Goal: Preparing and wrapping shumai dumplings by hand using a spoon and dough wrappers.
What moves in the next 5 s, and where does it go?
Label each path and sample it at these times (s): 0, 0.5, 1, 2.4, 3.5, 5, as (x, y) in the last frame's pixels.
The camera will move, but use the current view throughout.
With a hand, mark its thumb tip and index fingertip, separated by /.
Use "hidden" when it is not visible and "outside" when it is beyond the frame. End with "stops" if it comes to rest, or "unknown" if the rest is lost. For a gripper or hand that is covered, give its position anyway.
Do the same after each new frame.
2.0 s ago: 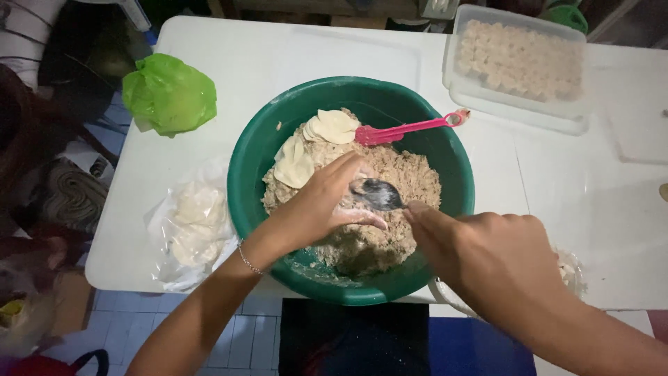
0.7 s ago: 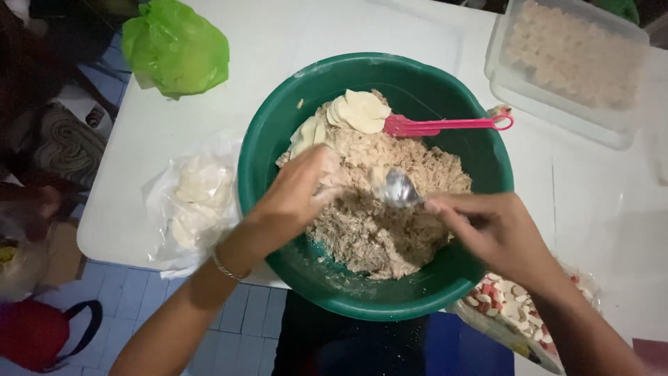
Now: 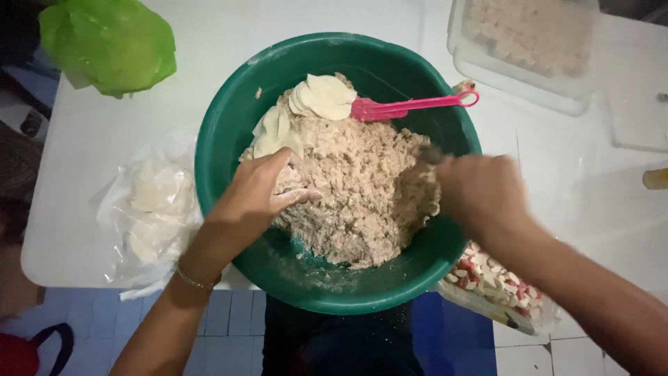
metal spoon: (432, 157) (470, 183) (405, 233) (392, 193) (386, 190) (386, 186)
shumai dumpling: (289, 179) (310, 203) (385, 251) (364, 200) (362, 205) (356, 196)
left hand: (324, 197)/(292, 185) (335, 219)/(324, 192) (426, 311)/(418, 262) (376, 231)/(388, 182) (383, 238)/(389, 201) (371, 219)/(381, 175)
right hand: (459, 179)/(467, 200) (512, 218)/(511, 211) (453, 259)/(467, 263) (467, 265)/(468, 251) (447, 261)/(459, 256) (436, 249)/(454, 255)

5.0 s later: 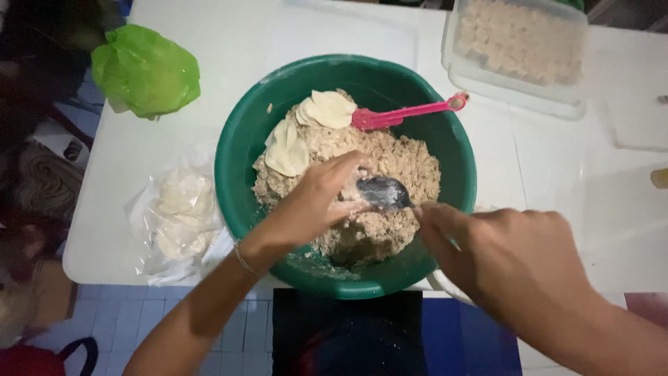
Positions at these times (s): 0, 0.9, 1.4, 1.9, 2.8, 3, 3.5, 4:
metal spoon: (390, 194) (362, 255) stops
shumai dumpling: (353, 189) (330, 205) (369, 245) (415, 259) (317, 239) (306, 242) (336, 241) (436, 201)
left hand: (368, 210)/(374, 169) (377, 221)/(361, 216) (319, 245)/(363, 168) (423, 309)/(400, 220) (338, 247)/(333, 231) (331, 249)/(324, 234) (361, 254)/(359, 246) (463, 248)/(443, 210)
right hand: (423, 229)/(441, 236) (403, 235)/(404, 211) (369, 266)/(367, 228) (406, 277)/(410, 244) (493, 253)/(497, 245) (493, 251)/(496, 247) (531, 246)/(526, 240) (518, 237)/(511, 220)

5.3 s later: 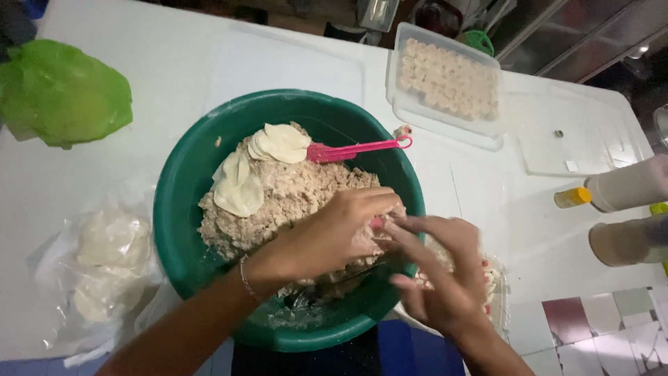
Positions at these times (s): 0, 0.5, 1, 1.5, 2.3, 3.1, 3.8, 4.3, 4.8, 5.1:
shumai dumpling: (376, 226) (370, 229) (371, 214) (365, 217) (367, 222) (363, 219) (337, 225) (333, 219) (334, 223) (336, 228)
red crab stick piece: (377, 222) (371, 218) (364, 213) (356, 215) (361, 219) (354, 216) hidden hidden hidden hidden
left hand: (392, 247)/(396, 234) (388, 243)/(385, 239) (375, 236)/(390, 219) (376, 233)/(392, 209) (394, 245)/(402, 229) (399, 251)/(387, 234) (286, 161)/(378, 150) (278, 152)/(371, 153) (281, 155)/(373, 153) (294, 163)/(376, 157)
right hand: (390, 279)/(391, 229) (371, 272)/(375, 233) (388, 272)/(396, 238) (361, 257)/(372, 224) (433, 261)/(424, 227) (429, 241)/(420, 213) (340, 241)/(333, 211) (325, 243)/(322, 220) (329, 238)/(325, 199) (329, 247)/(324, 209)

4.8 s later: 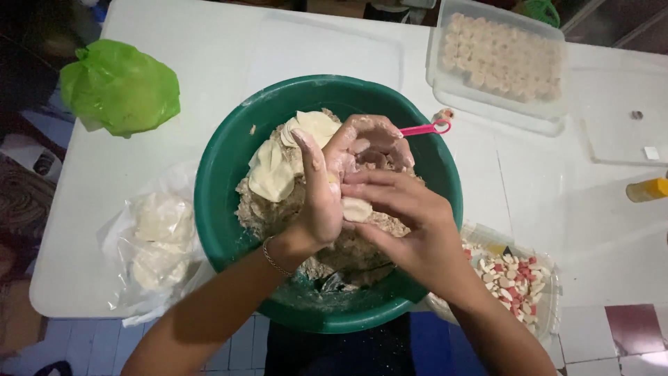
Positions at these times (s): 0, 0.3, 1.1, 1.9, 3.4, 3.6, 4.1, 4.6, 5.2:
shumai dumpling: (356, 210) (357, 214) (482, 118) (463, 120) (457, 121) stops
round dough wrapper: hidden hidden hidden hidden hidden hidden hidden (269, 140) (259, 170)
left hand: (297, 139)/(396, 136) (307, 146)/(400, 141) (326, 162)/(339, 173) (332, 170)/(344, 172) (287, 170)/(269, 176) (284, 188)/(273, 186) (282, 173)/(259, 177) (262, 136)/(263, 127) (238, 133)/(303, 132)
right hand: (350, 224)/(346, 185) (351, 234)/(347, 195) (475, 122)/(474, 116) (458, 128)/(456, 111) (361, 246)/(375, 225) (361, 245)/(375, 232) (391, 252)/(405, 241) (383, 272)/(392, 243) (381, 268)/(376, 271)

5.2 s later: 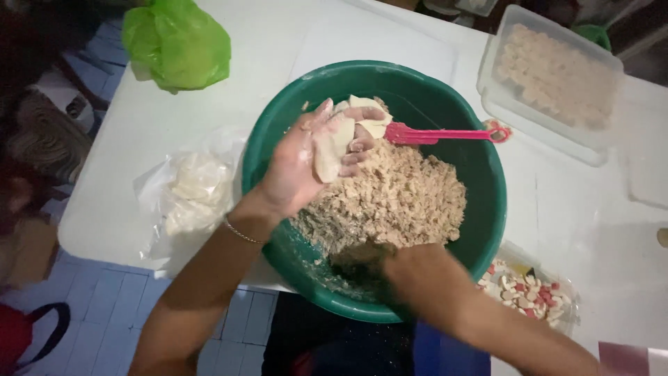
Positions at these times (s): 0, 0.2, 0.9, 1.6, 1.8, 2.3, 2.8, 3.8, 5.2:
metal spoon: (367, 261) (451, 196) (435, 203) (420, 202) (435, 198) (477, 167) (469, 185) (432, 228) (473, 220)
round dough wrapper: (332, 146) (380, 128) (386, 104) (371, 88) (346, 75) (389, 107) (350, 162) (424, 231) (335, 171)
left hand: (324, 105)/(381, 115) (385, 135)/(408, 112) (381, 99)/(371, 112) (366, 85)/(369, 75) (335, 68)/(336, 79) (380, 103)/(382, 103) (343, 152)/(349, 145) (409, 197)/(434, 202) (323, 196)/(323, 161)
right hand: (412, 268)/(405, 269) (473, 223)/(484, 224) (463, 204)/(467, 212) (440, 221)/(432, 237) (450, 221)/(431, 231) (491, 189)/(474, 199) (490, 195)/(501, 212) (460, 244)/(464, 268) (511, 234)/(503, 253)

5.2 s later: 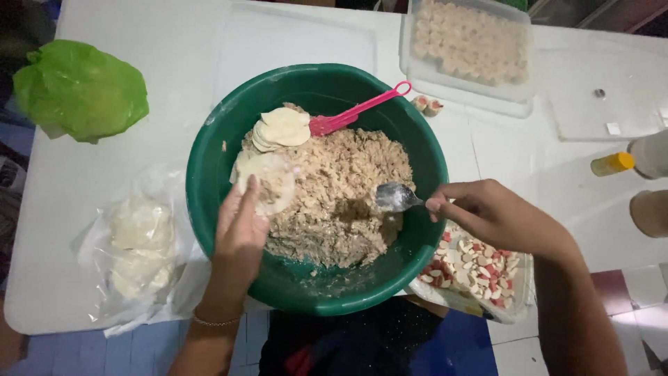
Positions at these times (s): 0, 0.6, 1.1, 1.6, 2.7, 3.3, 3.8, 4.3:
metal spoon: (405, 200) (387, 175) (422, 184) (396, 201) (373, 146) (400, 171) (409, 188) (450, 192)
round dough wrapper: (267, 184) (275, 181) (319, 189) (353, 211) (283, 189) (329, 201) (348, 255) (305, 213)
left hand: (260, 211)/(254, 176) (270, 185)/(265, 162) (309, 222)/(307, 207) (335, 198)/(339, 201) (267, 213)/(285, 172) (305, 206)/(320, 194) (399, 278)/(383, 223) (347, 229)/(326, 189)
right hand: (430, 207)/(431, 225) (405, 184)/(413, 194) (446, 199)/(440, 208) (419, 213)/(432, 215) (388, 160)/(387, 162) (361, 221)/(366, 200) (374, 251)/(388, 242) (418, 236)/(431, 253)

